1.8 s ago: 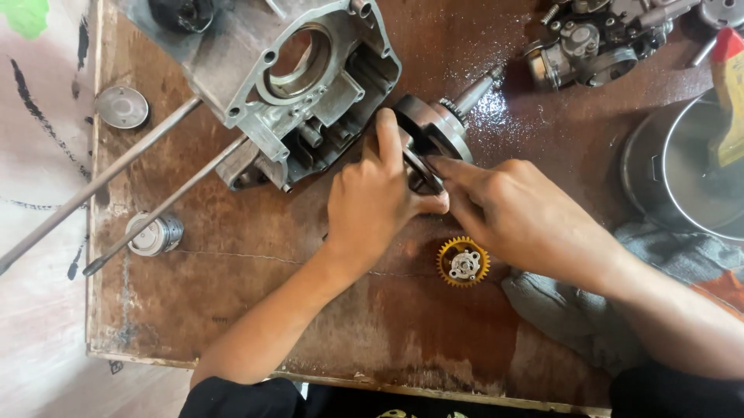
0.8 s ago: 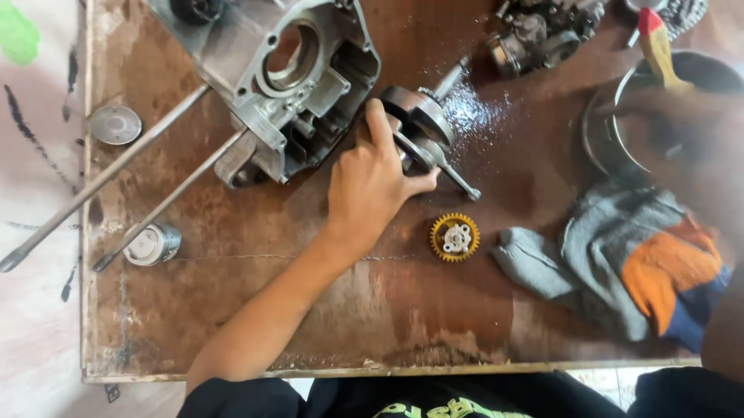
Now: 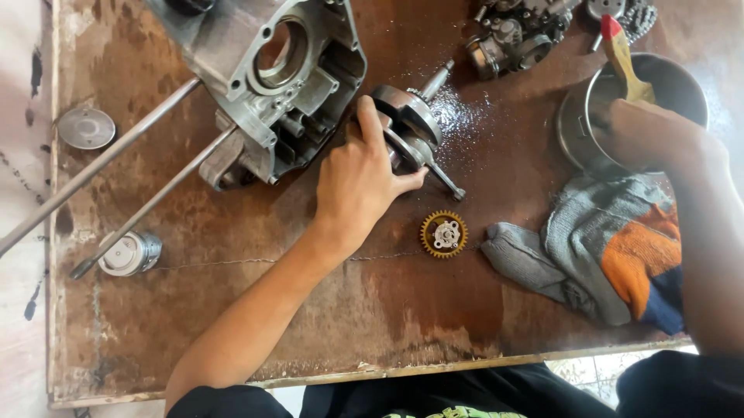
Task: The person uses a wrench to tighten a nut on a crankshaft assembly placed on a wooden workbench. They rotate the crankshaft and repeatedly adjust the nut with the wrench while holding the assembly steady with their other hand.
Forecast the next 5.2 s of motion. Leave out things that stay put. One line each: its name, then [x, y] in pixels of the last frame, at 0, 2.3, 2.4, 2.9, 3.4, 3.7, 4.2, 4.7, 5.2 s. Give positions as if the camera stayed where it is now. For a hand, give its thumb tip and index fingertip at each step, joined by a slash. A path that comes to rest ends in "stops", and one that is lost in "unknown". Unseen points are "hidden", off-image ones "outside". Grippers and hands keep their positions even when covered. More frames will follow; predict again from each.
left hand: [426, 175]/[361, 96] [430, 177]/[393, 82] [431, 177]/[393, 80] [427, 181]/[388, 80] [426, 184]/[391, 84] [428, 187]/[392, 87] [429, 182]/[391, 85] [427, 186]/[391, 92] [428, 189]/[389, 92]

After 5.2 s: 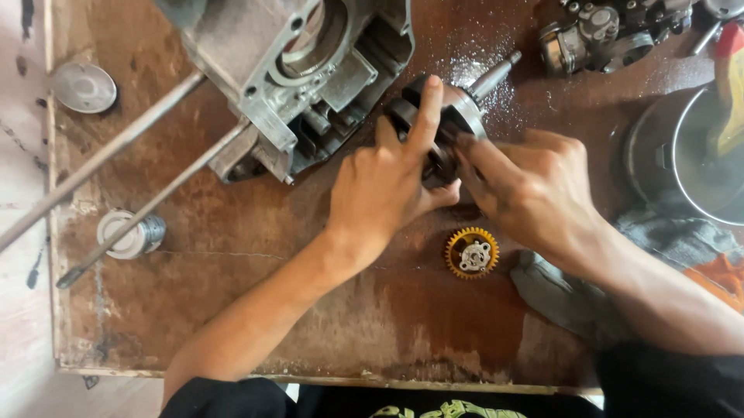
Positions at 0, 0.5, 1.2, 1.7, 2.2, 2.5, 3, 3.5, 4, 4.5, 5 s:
thin dark strip-shaped hand tool: hidden [462, 153] [464, 155] [460, 146] [465, 155] [466, 155] [466, 156] [526, 114] [457, 151] [457, 156] [461, 166]
left hand: [457, 198]/[432, 78] [459, 202]/[436, 86] [456, 192]/[437, 76] [454, 197]/[438, 79] [457, 200]/[436, 82] [458, 201]/[437, 85] [450, 192]/[424, 73] [459, 193]/[420, 72] [455, 190]/[405, 69] [448, 187]/[412, 72] [458, 198]/[414, 79]
right hand: [466, 162]/[474, 156] [470, 161]/[479, 164] [476, 173]/[483, 161] [466, 165]/[462, 139] [466, 164]/[477, 163] [464, 154]/[489, 168] [470, 162]/[482, 166] [542, 132]/[552, 124] [478, 176]/[462, 138] [474, 186]/[457, 144] [480, 173]/[449, 147]

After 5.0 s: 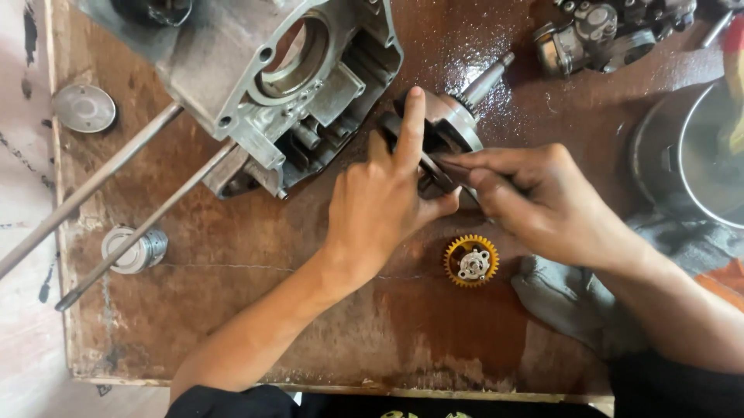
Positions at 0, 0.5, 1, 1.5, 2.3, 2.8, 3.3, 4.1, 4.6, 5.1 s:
steel crankshaft with connecting rod: [439, 131] [444, 128] [447, 128] [445, 129] [452, 141] [450, 141] [446, 146] [440, 139] [450, 140] [444, 137]
thin dark strip-shaped hand tool: [458, 173] [460, 158] hidden hidden hidden hidden hidden hidden [464, 166] hidden
left hand: [459, 204]/[409, 87] [463, 203]/[412, 84] [462, 200]/[397, 93] [458, 196]/[394, 94] [466, 197]/[403, 99] [464, 198]/[399, 97] [460, 202]/[399, 106] [461, 202]/[401, 103] [463, 202]/[403, 106] [461, 198]/[396, 102]
right hand: [477, 180]/[447, 154] [477, 190]/[454, 139] [477, 201]/[458, 148] [507, 203]/[472, 134] [697, 192]/[689, 165] unknown

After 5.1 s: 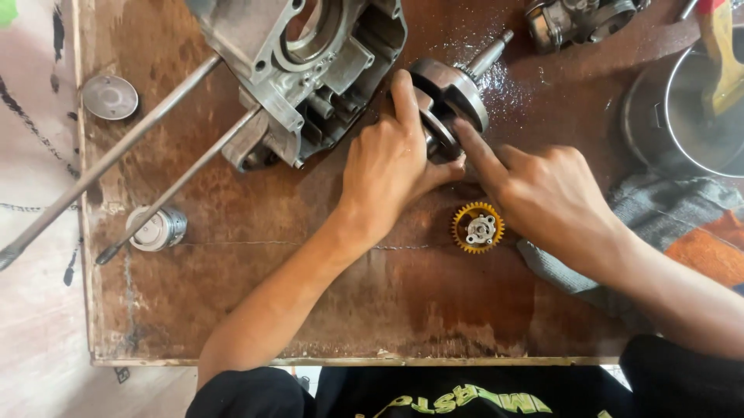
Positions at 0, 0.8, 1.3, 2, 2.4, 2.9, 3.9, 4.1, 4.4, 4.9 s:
steel crankshaft with connecting rod: [445, 104] [443, 104] [443, 106] [445, 106] [441, 96] [438, 97] [436, 88] [436, 89] stops
thin dark strip-shaped hand tool: hidden hidden hidden hidden hidden [476, 137] [463, 114] [466, 117] [469, 118] [487, 142]
left hand: [463, 165]/[402, 71] [457, 165]/[396, 68] [453, 166]/[398, 69] [400, 129]/[400, 69] [449, 165]/[392, 62] [444, 164]/[390, 62] [445, 151]/[387, 50] [446, 158]/[384, 59] stops
right hand: [486, 178]/[467, 118] [487, 181]/[469, 131] [486, 186]/[468, 131] [472, 169]/[458, 117] [484, 173]/[465, 127] [492, 151]/[472, 112] [468, 129]/[492, 139] [472, 122]/[501, 134] [473, 124]/[503, 151] [486, 147]/[511, 156]

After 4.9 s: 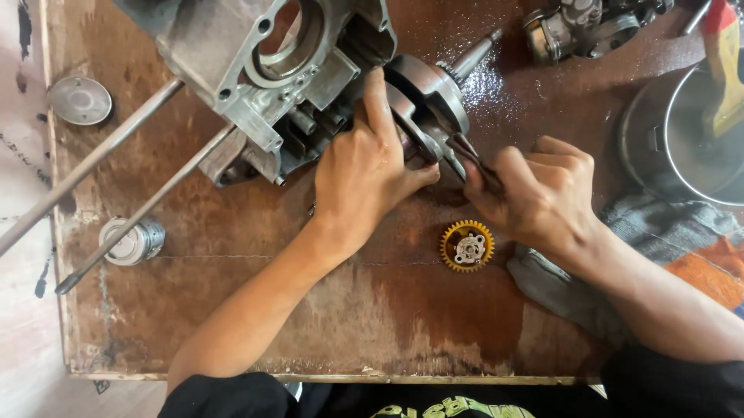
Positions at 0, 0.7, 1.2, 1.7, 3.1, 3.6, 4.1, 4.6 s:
thin dark strip-shaped hand tool: [473, 159] [448, 131] [444, 127] [444, 121] [453, 127] [455, 135] [452, 133] [456, 146]
right hand: [472, 164]/[498, 175] [458, 186]/[441, 124] [457, 177]/[449, 123] [454, 181]/[442, 119] [459, 180]/[444, 115] [464, 180]/[448, 119] [470, 181]/[448, 120] [469, 181]/[440, 118]

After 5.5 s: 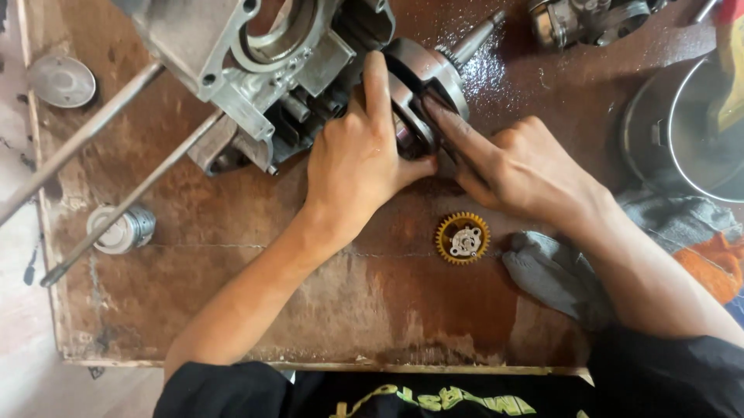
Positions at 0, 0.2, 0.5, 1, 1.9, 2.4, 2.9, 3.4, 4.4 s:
thin dark strip-shaped hand tool: [444, 118] [449, 129] [448, 124] [454, 128] [453, 142] [445, 130] [453, 132] [449, 147] [440, 140]
left hand: [434, 165]/[366, 50] [434, 167]/[370, 54] [432, 168]/[370, 52] [429, 168]/[368, 54] [432, 175]/[363, 55] [419, 162]/[365, 58] [432, 163]/[362, 56] stops
right hand: [466, 173]/[443, 106] [467, 175]/[442, 101] [462, 174]/[438, 101] [456, 172]/[444, 112] [458, 191]/[431, 123] [457, 186]/[438, 117] [470, 176]/[434, 114] [472, 167]/[429, 128] [454, 170]/[437, 136]

